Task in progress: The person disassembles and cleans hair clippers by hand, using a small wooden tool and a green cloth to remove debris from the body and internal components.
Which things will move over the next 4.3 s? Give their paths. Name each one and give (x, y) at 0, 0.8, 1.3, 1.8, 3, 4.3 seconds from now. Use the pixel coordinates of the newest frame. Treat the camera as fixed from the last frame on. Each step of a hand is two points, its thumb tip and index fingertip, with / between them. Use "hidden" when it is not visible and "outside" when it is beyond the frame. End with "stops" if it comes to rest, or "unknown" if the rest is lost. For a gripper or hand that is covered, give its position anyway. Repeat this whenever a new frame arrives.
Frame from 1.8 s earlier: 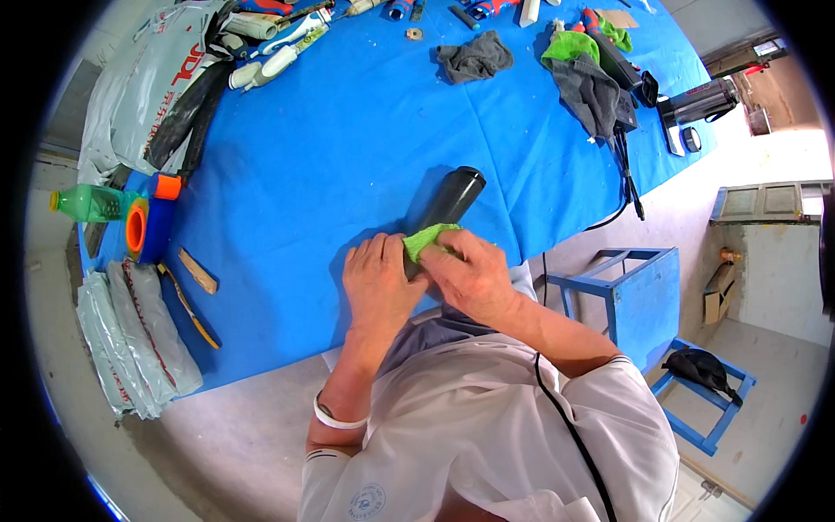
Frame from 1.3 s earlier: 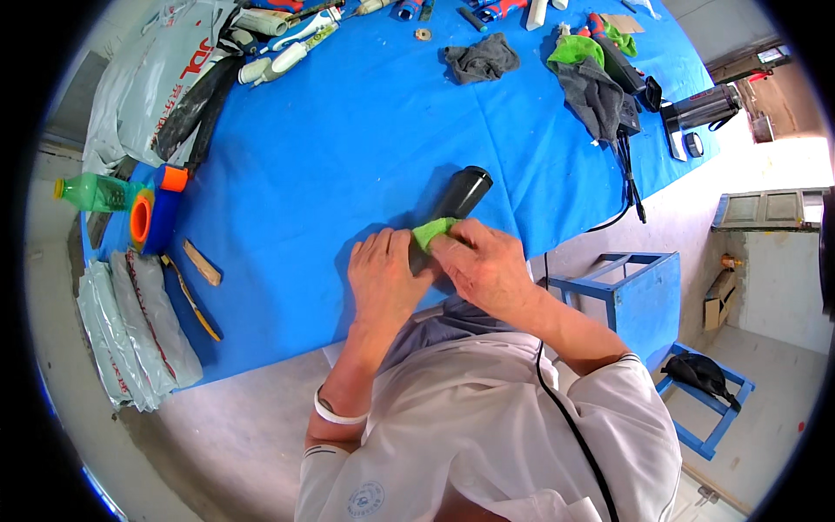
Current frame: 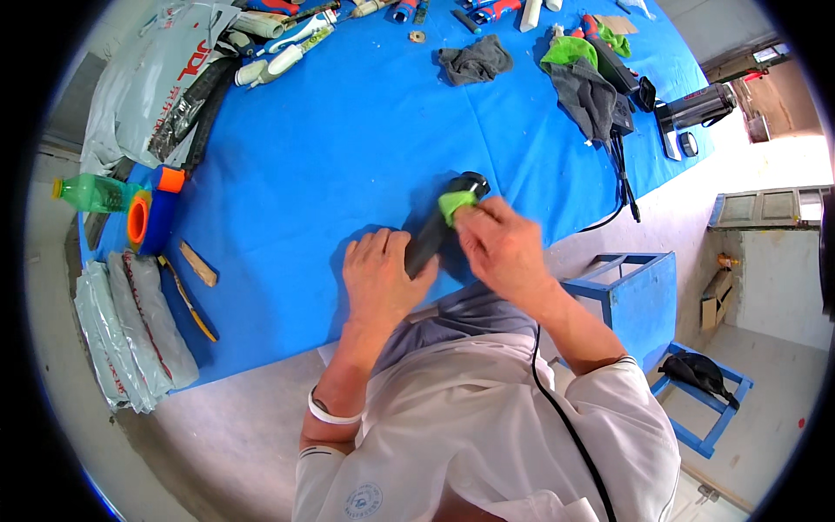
green cleaning cloth: (457, 206) (429, 233) (484, 184) (480, 190) (458, 208) (479, 193)
right hand: (462, 228)/(459, 218) (439, 246)/(437, 235) (480, 198)/(483, 189) (474, 210)/(474, 199) (460, 223)/(461, 213) (475, 204)/(477, 196)

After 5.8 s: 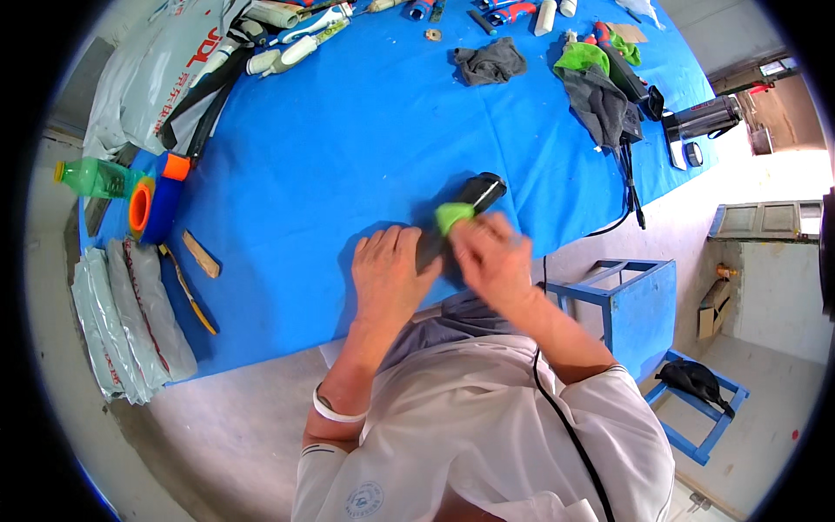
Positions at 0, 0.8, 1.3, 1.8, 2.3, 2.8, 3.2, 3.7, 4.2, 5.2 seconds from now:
black hair clipper body: (447, 223) (449, 222) (448, 222) (446, 226) (446, 229) (451, 236) (454, 226) (453, 238) (452, 242) (448, 243)
green cleaning cloth: (454, 217) (495, 186) (497, 184) (490, 183) (488, 186) (505, 212) (439, 242) (452, 228) (477, 211) (470, 218)
right hand: (456, 239)/(456, 230) (489, 197)/(492, 190) (492, 197)/(494, 190) (490, 195)/(492, 188) (489, 196)/(488, 188) (506, 223)/(508, 217) (453, 255)/(452, 248) (460, 242)/(462, 235) (475, 229)/(477, 228) (469, 231)/(473, 230)

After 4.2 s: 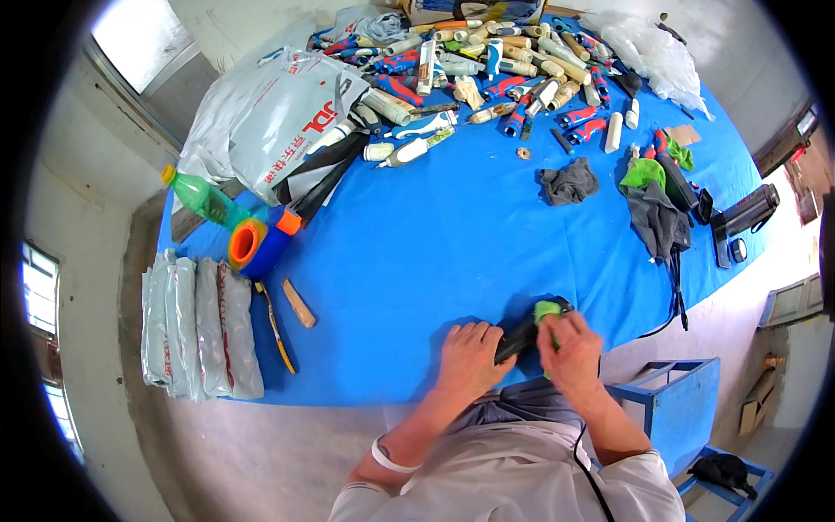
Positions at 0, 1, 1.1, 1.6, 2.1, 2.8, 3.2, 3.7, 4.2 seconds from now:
green cleaning cloth: (547, 313) (541, 319) (560, 308) (560, 308) (560, 307) (539, 310) (560, 310) (551, 311) (512, 334)
right hand: (543, 328)/(545, 327) (538, 329)/(541, 329) (556, 316)/(559, 316) (551, 319)/(554, 319) (553, 316)/(555, 314) (543, 316)/(543, 310) (558, 314)/(559, 303) (548, 315)/(550, 301) (522, 348)/(519, 341)

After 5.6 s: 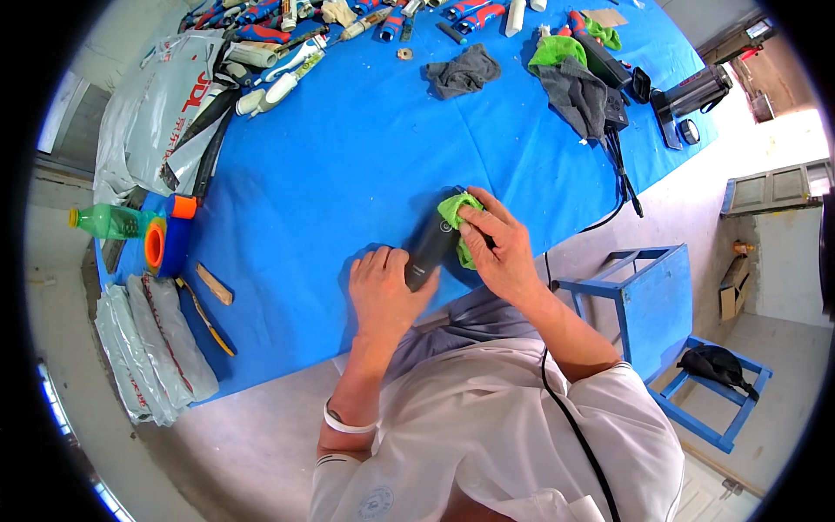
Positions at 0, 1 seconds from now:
right hand: (465, 227)/(462, 210) (474, 173)/(457, 173)

